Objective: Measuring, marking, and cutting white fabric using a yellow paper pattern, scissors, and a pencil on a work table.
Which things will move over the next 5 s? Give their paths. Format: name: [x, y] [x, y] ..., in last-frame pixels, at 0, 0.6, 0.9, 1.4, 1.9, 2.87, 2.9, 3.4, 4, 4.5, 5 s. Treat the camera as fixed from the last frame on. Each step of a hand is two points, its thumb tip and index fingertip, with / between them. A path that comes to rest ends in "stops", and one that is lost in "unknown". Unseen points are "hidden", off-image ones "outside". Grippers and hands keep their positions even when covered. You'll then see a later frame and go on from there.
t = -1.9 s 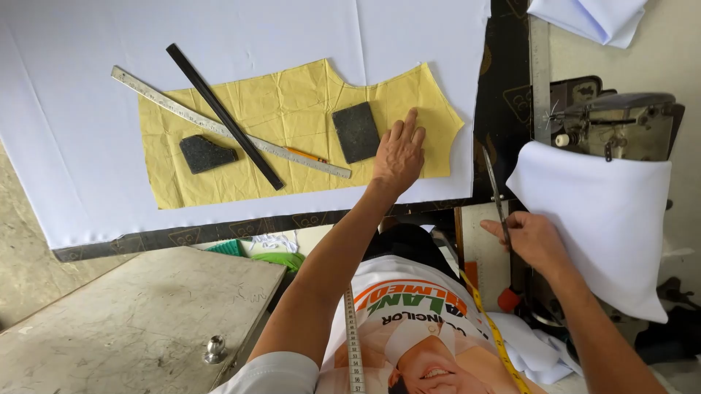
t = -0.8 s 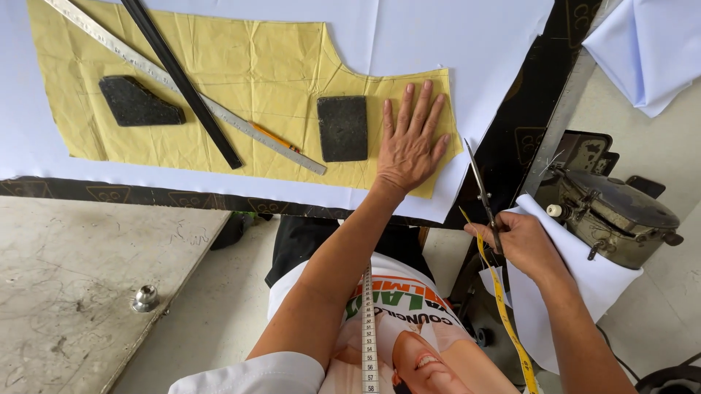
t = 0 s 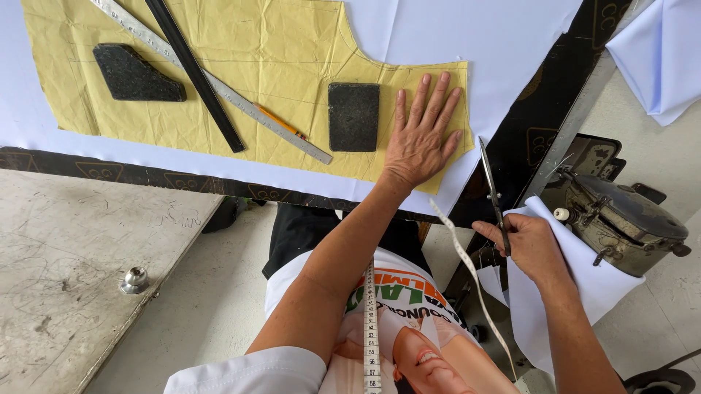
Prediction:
metal tailor's scissors: [494, 196] [491, 181] [488, 173] [485, 166] [484, 148] [481, 132] [480, 132] [481, 124] [480, 120] [500, 137] [522, 102]
left hand: [463, 130]/[460, 88] [461, 128]/[459, 87] [460, 129]/[460, 87] [453, 119]/[459, 85] [455, 117]/[461, 78] [456, 116]/[461, 77] [456, 116]/[462, 77] [456, 116]/[461, 77] [455, 115]/[461, 75] [387, 61]/[394, 35] [453, 104]/[459, 76]
right hand: [474, 227]/[500, 247] [470, 212]/[508, 226] [466, 202]/[486, 219] [463, 197]/[486, 211] [462, 177]/[485, 191] [456, 161]/[476, 178] [455, 160]/[475, 176] [456, 154]/[475, 170] [454, 150]/[477, 169] [483, 170]/[513, 195] [523, 140]/[549, 149]

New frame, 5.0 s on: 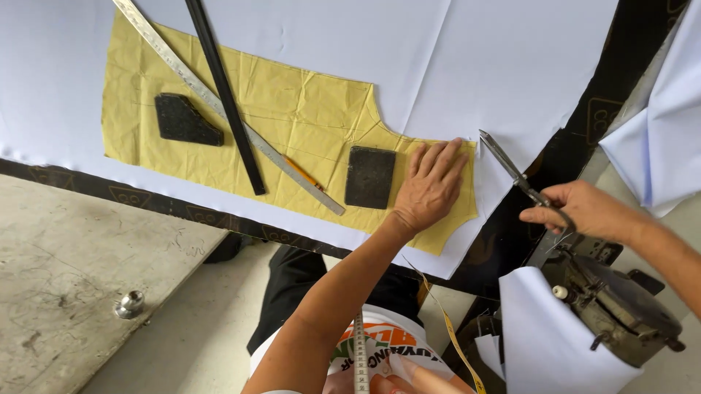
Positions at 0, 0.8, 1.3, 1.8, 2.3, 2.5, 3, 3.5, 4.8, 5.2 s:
metal tailor's scissors: [522, 182] [514, 183] [530, 168] [526, 134] [529, 136] [514, 134] [499, 133] [480, 136] [435, 148] [415, 149]
left hand: [459, 176]/[467, 153] [464, 176]/[472, 149] [466, 173]/[470, 155] [461, 172]/[466, 155] [460, 172]/[467, 155] [462, 173]/[468, 154] [410, 153]/[394, 128] [408, 153]/[394, 126] [370, 118]/[366, 76] [370, 117]/[365, 73]
right hand: [523, 216]/[547, 227] [498, 221]/[519, 240] [544, 206]/[568, 206] [549, 178]/[594, 146] [558, 177]/[599, 141] [538, 177]/[582, 142] [525, 177]/[569, 142] [508, 178]/[553, 144] [455, 192]/[500, 177] [431, 194]/[474, 190]

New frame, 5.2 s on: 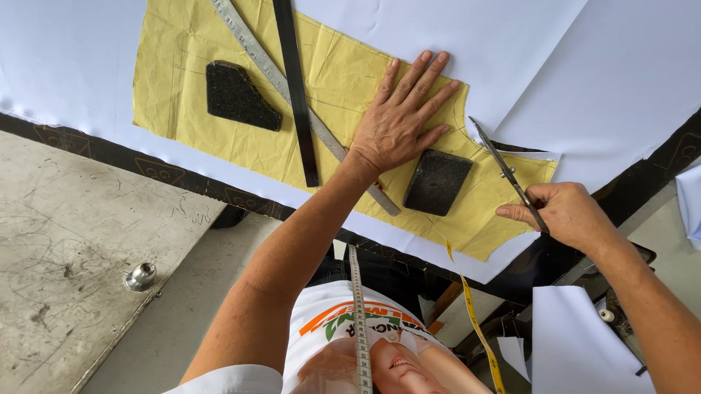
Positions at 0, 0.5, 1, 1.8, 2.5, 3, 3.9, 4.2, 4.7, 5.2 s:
metal tailor's scissors: [508, 174] [487, 175] [472, 167] [461, 162] [456, 143] [521, 202] [527, 186] stops
orange pencil: [379, 186] [379, 186] [379, 186] [379, 186] [379, 186] [379, 186] [350, 204] [303, 252] [298, 271] [348, 233]
yellow and white measuring tape: [360, 321] [360, 321] [360, 321] [360, 321] [360, 321] [360, 321] [169, 351] [210, 362] [207, 309] [264, 298]
left hand: [454, 127]/[460, 77] [452, 125]/[458, 78] [451, 126]/[458, 79] [449, 127]/[458, 80] [448, 128]/[456, 82] [338, 99]/[322, 79] [243, 248]/[252, 229] [261, 305]/[258, 306] [264, 255]/[282, 238] [347, 174]/[343, 166]
right hand: [499, 213]/[550, 219] [468, 209]/[496, 231] [453, 195]/[470, 223] [438, 176]/[445, 204] [436, 162]/[435, 191] [483, 209]/[487, 248] [335, 195]/[343, 204] [295, 239]/[285, 215] [284, 241]/[280, 235] [326, 214]/[322, 213]

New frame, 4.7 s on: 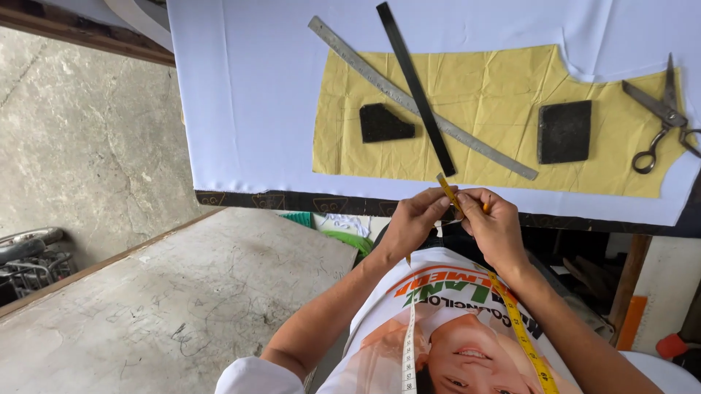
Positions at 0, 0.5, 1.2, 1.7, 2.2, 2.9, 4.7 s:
orange pencil: [485, 207] [513, 166] [655, 62] [658, 13] [610, 2] [585, 8] hidden
yellow and white measuring tape: [451, 199] [469, 200] [507, 132] [533, 138] [529, 138] [520, 145] [446, 134]
left hand: [454, 199]/[460, 190] [493, 130]/[485, 130] [533, 60]/[544, 39] [559, 57]/[554, 28] [552, 64]/[552, 25] [544, 62]/[551, 34] [485, 85]/[493, 54]
right hand: [461, 196]/[453, 196] [487, 165]/[482, 169] [647, 57]/[637, 36] [641, 39]/outside [580, 13]/[578, 4] [573, 3]/[572, 4] unknown

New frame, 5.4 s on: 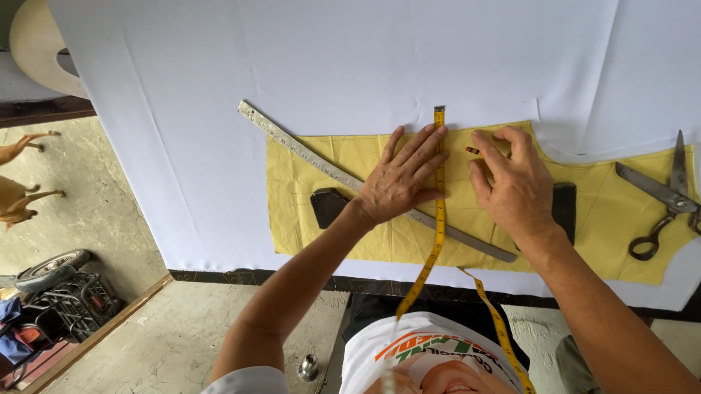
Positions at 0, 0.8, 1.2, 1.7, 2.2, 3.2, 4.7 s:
orange pencil: [473, 151] [488, 117] [475, 112] [464, 113] [461, 130] [372, 118] [344, 196]
yellow and white measuring tape: [437, 246] [437, 246] [437, 247] [435, 247] [414, 246] [374, 238] [334, 239]
left hand: [448, 196]/[452, 151] [447, 187]/[444, 148] [447, 187]/[443, 146] [446, 180]/[440, 137] [409, 183]/[402, 142] [350, 167]/[353, 141] [279, 176]/[270, 161]
right hand: [476, 160]/[477, 134] [476, 113]/[471, 108] [461, 110]/[459, 106] [453, 111]/[448, 109] [454, 126]/[445, 122] [363, 116]/[359, 112] [317, 194]/[325, 199]

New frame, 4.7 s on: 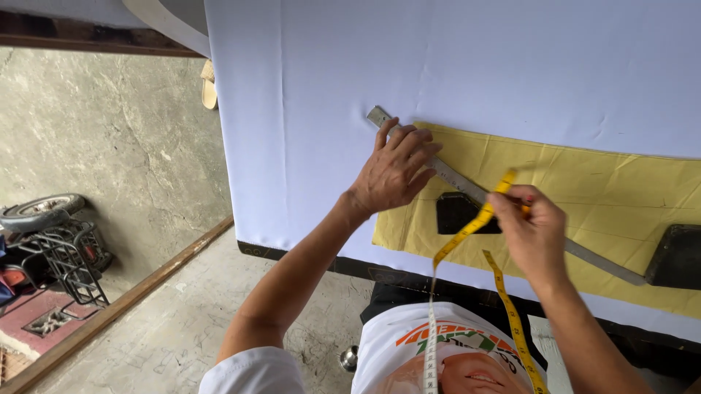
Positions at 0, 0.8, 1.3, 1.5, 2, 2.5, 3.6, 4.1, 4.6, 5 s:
orange pencil: [524, 206] [429, 171] [460, 117] [448, 116] [518, 219] hidden [527, 85] [446, 98] [463, 106] [600, 136]
curved metal ruler: [484, 197] [484, 197] [484, 197] [484, 197] [491, 203] [486, 195] [490, 124] [493, 122] [499, 123] [498, 127]
yellow and white measuring tape: [451, 243] [392, 233] [388, 233] [388, 234] [381, 229] [338, 250] [547, 283] stops
left hand: [436, 170]/[433, 154] [420, 149]/[422, 124] [415, 146]/[416, 125] [415, 150]/[420, 124] [415, 175]/[418, 155] [333, 221]/[321, 208] [532, 134]/[454, 119] [532, 131]/[451, 117] [535, 130]/[452, 117] [541, 131]/[459, 119]
right hand: [486, 198]/[493, 204] [410, 160]/[412, 190] [449, 112]/[445, 105] [438, 111]/[432, 104] [511, 210]/[512, 198] [564, 234]/[569, 230] [533, 85]/[513, 86] [444, 101]/[429, 100] [462, 113]/[445, 111] [600, 140]/[579, 138]

